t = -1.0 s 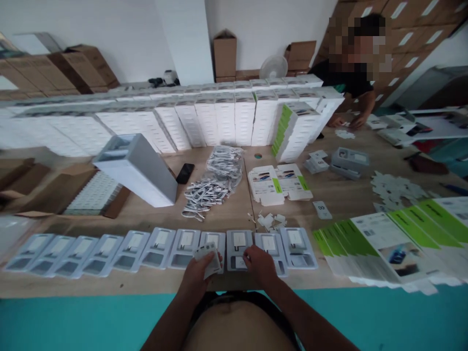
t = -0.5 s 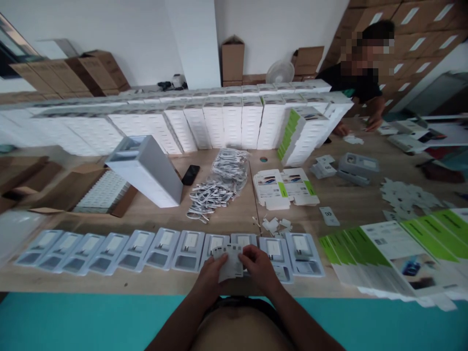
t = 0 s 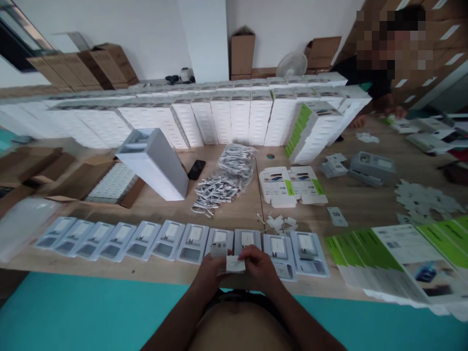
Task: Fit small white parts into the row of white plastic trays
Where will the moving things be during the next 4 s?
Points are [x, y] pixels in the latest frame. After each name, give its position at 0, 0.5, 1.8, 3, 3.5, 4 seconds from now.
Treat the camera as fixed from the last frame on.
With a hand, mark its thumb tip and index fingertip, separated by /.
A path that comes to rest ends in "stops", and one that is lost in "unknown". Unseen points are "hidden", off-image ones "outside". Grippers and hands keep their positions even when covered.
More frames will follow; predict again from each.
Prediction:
stack of small white cards: [221, 255] [219, 262] [164, 256] [165, 262] [147, 263] [150, 266]
small white card insert: [235, 263] [232, 276] [209, 255] hidden [212, 261] [212, 261]
small white card insert: hidden hidden hidden [176, 274] [185, 257] hidden
left hand: [232, 260]/[230, 254] [232, 266]/[228, 264] [168, 254]/[175, 252] [170, 268]/[178, 261] [149, 258]/[156, 256] [153, 262]/[162, 256]
right hand: [243, 259]/[240, 260] [235, 266]/[236, 270] [212, 250]/[214, 253] [179, 265]/[181, 271] [192, 254]/[192, 253] [171, 259]/[176, 258]

